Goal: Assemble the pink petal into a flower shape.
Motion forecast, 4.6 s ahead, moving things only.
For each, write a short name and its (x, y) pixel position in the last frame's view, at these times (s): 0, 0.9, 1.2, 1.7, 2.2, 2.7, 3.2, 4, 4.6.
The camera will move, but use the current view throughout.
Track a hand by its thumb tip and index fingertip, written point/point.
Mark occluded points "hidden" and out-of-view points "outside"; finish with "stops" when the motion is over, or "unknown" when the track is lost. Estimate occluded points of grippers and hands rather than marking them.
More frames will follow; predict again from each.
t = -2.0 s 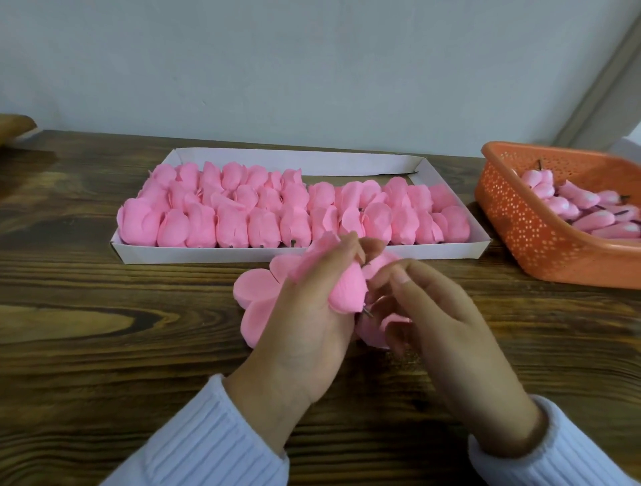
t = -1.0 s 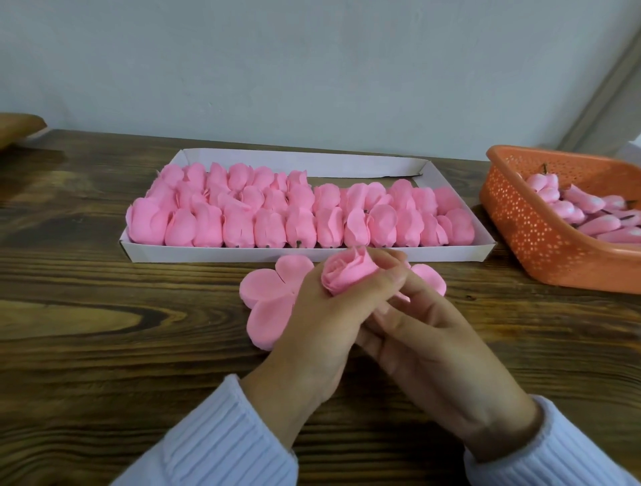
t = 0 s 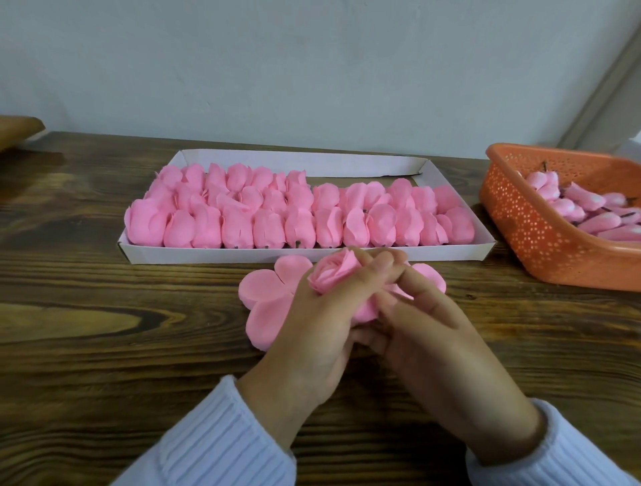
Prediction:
left hand: (407, 267)/(412, 265) (410, 272)/(421, 259) (408, 279)/(418, 267) (418, 275)/(423, 259) (413, 273)/(416, 251) (407, 269)/(414, 248) (406, 275)/(420, 265) (401, 274)/(419, 256) (392, 274)/(405, 263)
right hand: (373, 291)/(343, 262) (364, 302)/(344, 269) (369, 293)/(341, 277) (369, 291)/(338, 289) (364, 288)/(336, 275) (366, 305)/(339, 266) (364, 284)/(333, 276) (378, 291)/(336, 268) (354, 304)/(338, 271)

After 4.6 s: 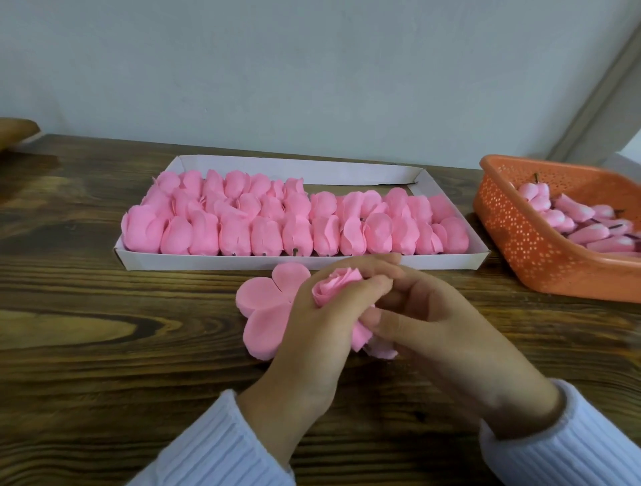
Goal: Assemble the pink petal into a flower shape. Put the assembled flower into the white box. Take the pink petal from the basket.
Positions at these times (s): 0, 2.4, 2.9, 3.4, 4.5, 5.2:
pink foam rose: (340, 299) (323, 186) stops
left hand: (391, 285)/(403, 275) (368, 278)/(377, 282) (383, 304)/(383, 300) (390, 326)/(396, 314) (380, 329)/(387, 315) (380, 319)/(377, 325)
right hand: (353, 314)/(337, 281) (555, 256)/(553, 258) unknown

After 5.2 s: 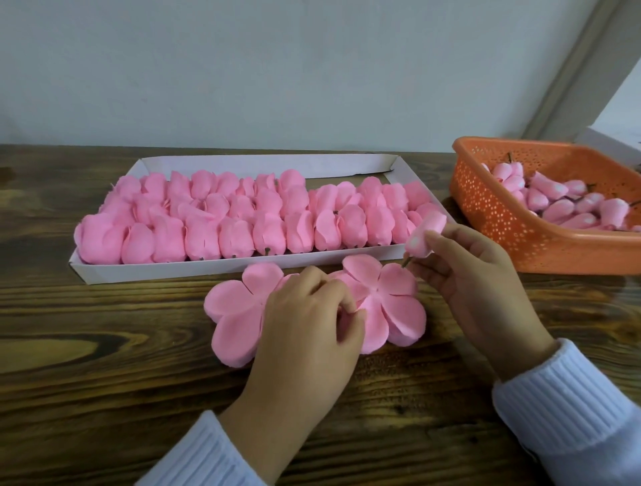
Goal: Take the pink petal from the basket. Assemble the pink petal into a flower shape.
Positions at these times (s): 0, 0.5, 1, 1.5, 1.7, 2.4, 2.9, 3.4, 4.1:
pink rosebud with stem: (426, 234) (423, 232) (425, 230) (412, 253) (413, 252) (410, 243) (402, 256) (394, 255) (381, 269)
pink five-lobed petal sheet: (377, 292) (376, 297) (362, 276) (367, 285) (367, 292) (367, 288) (360, 299) (363, 305) (354, 296)
left hand: (356, 313)/(352, 320) (342, 272)/(343, 288) (335, 260)/(343, 279) (331, 261)/(340, 267) (335, 261)/(342, 279) (345, 255)/(363, 239) (336, 254)/(373, 244) (361, 294)/(380, 268) (338, 279)/(374, 263)
right hand: (425, 234)/(416, 238) (431, 238)/(410, 237) (433, 236)/(416, 239) (425, 253)/(396, 253) (423, 253)/(396, 250) (415, 253)/(391, 237) (408, 263)/(385, 249) (390, 268)/(389, 248) (375, 280)/(378, 257)

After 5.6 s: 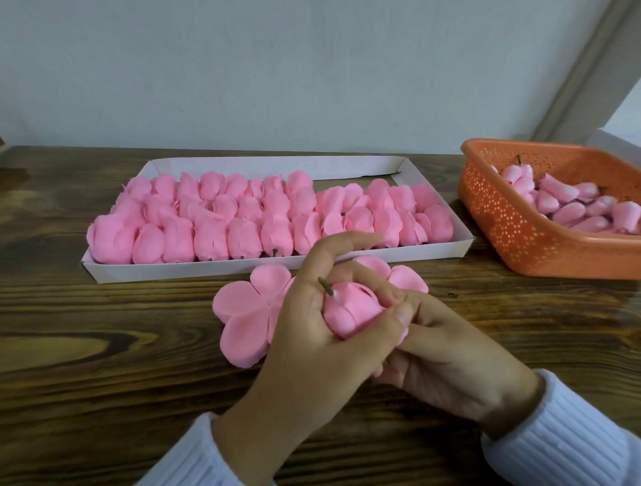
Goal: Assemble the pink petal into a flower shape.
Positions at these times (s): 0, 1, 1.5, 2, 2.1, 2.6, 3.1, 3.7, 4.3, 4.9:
pink rosebud with stem: (352, 310) (364, 339) (380, 319) (386, 308) (406, 299) (448, 276) (444, 276) (437, 282) (435, 285) (451, 295)
pink five-lobed petal sheet: (267, 306) (267, 306) (267, 306) (267, 306) (267, 306) (267, 306) (267, 306) (305, 257) (369, 303) (340, 281)
left hand: (414, 310)/(396, 242) (404, 330)/(378, 211) (421, 334)/(409, 259) (398, 336)/(397, 258) (418, 344)/(407, 245) (246, 275)/(243, 265) (244, 271)/(230, 265) (270, 221)/(258, 251) (343, 263)/(367, 293) (324, 262)/(328, 260)
right hand: (358, 327)/(340, 345) (358, 315)/(348, 299) (399, 286)/(390, 290) (341, 325)/(335, 302) (368, 306)/(361, 298) (397, 280)/(412, 280) (394, 278)/(408, 280) (386, 287)/(397, 290) (375, 287)/(386, 273) (390, 298)/(411, 291)

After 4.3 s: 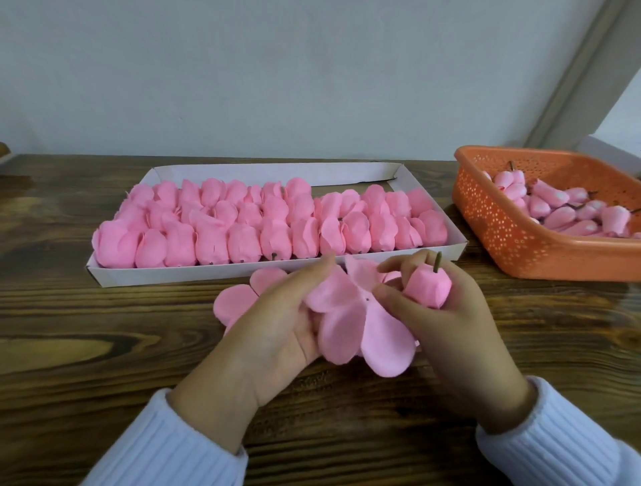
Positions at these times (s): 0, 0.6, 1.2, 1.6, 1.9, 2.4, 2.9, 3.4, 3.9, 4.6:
pink rosebud with stem: (428, 287) (441, 295) (383, 323) (385, 299) (366, 294) (335, 285) (352, 321) (352, 324) (365, 329) (371, 333)
pink five-lobed petal sheet: (365, 304) (337, 283) (378, 275) (391, 294) (393, 301) (337, 283) (371, 324) (368, 331) (366, 330) (370, 334)
left hand: (340, 265)/(362, 294) (322, 265)/(326, 263) (365, 279)/(398, 286) (385, 317)/(405, 263) (373, 271)/(386, 238) (340, 263)/(337, 241) (368, 305)/(371, 228) (372, 316)/(358, 233) (404, 334)/(395, 235) (399, 335)/(401, 238)
right hand: (370, 288)/(381, 276) (384, 298)/(404, 291) (342, 335)/(370, 355) (367, 342)/(375, 354) unknown

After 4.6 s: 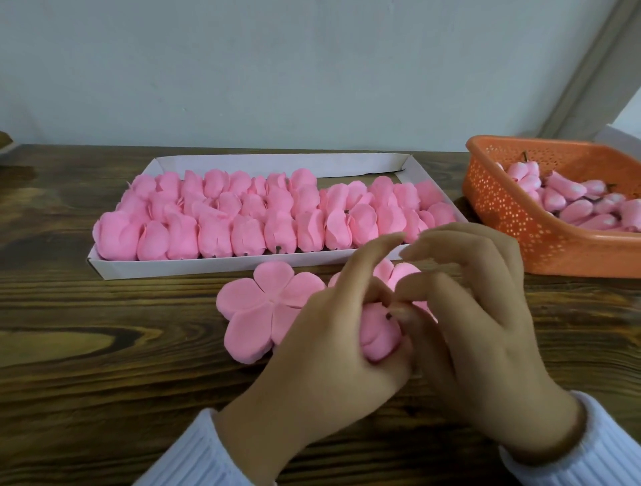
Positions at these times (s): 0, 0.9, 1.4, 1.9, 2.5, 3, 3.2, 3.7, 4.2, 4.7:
pink rosebud with stem: (379, 331) (374, 308) (352, 296) (349, 296) (325, 283) (356, 291) (356, 288) (352, 285) stops
left hand: (408, 333)/(412, 232) (406, 328)/(357, 215) (422, 335)/(415, 268) (421, 322)/(410, 285) (395, 293)/(379, 279) (414, 342)/(388, 262) (399, 331)/(382, 260) (399, 331)/(378, 253) (396, 324)/(373, 250) (398, 321)/(376, 252)
right hand: (405, 276)/(394, 271) (379, 292)/(372, 284) (371, 305)/(338, 275) (371, 299)/(320, 277) (386, 298)/(373, 273) (388, 303)/(372, 293) (387, 303)/(376, 288) (380, 306)/(378, 306) (381, 314)/(358, 313) (385, 310)/(368, 312)

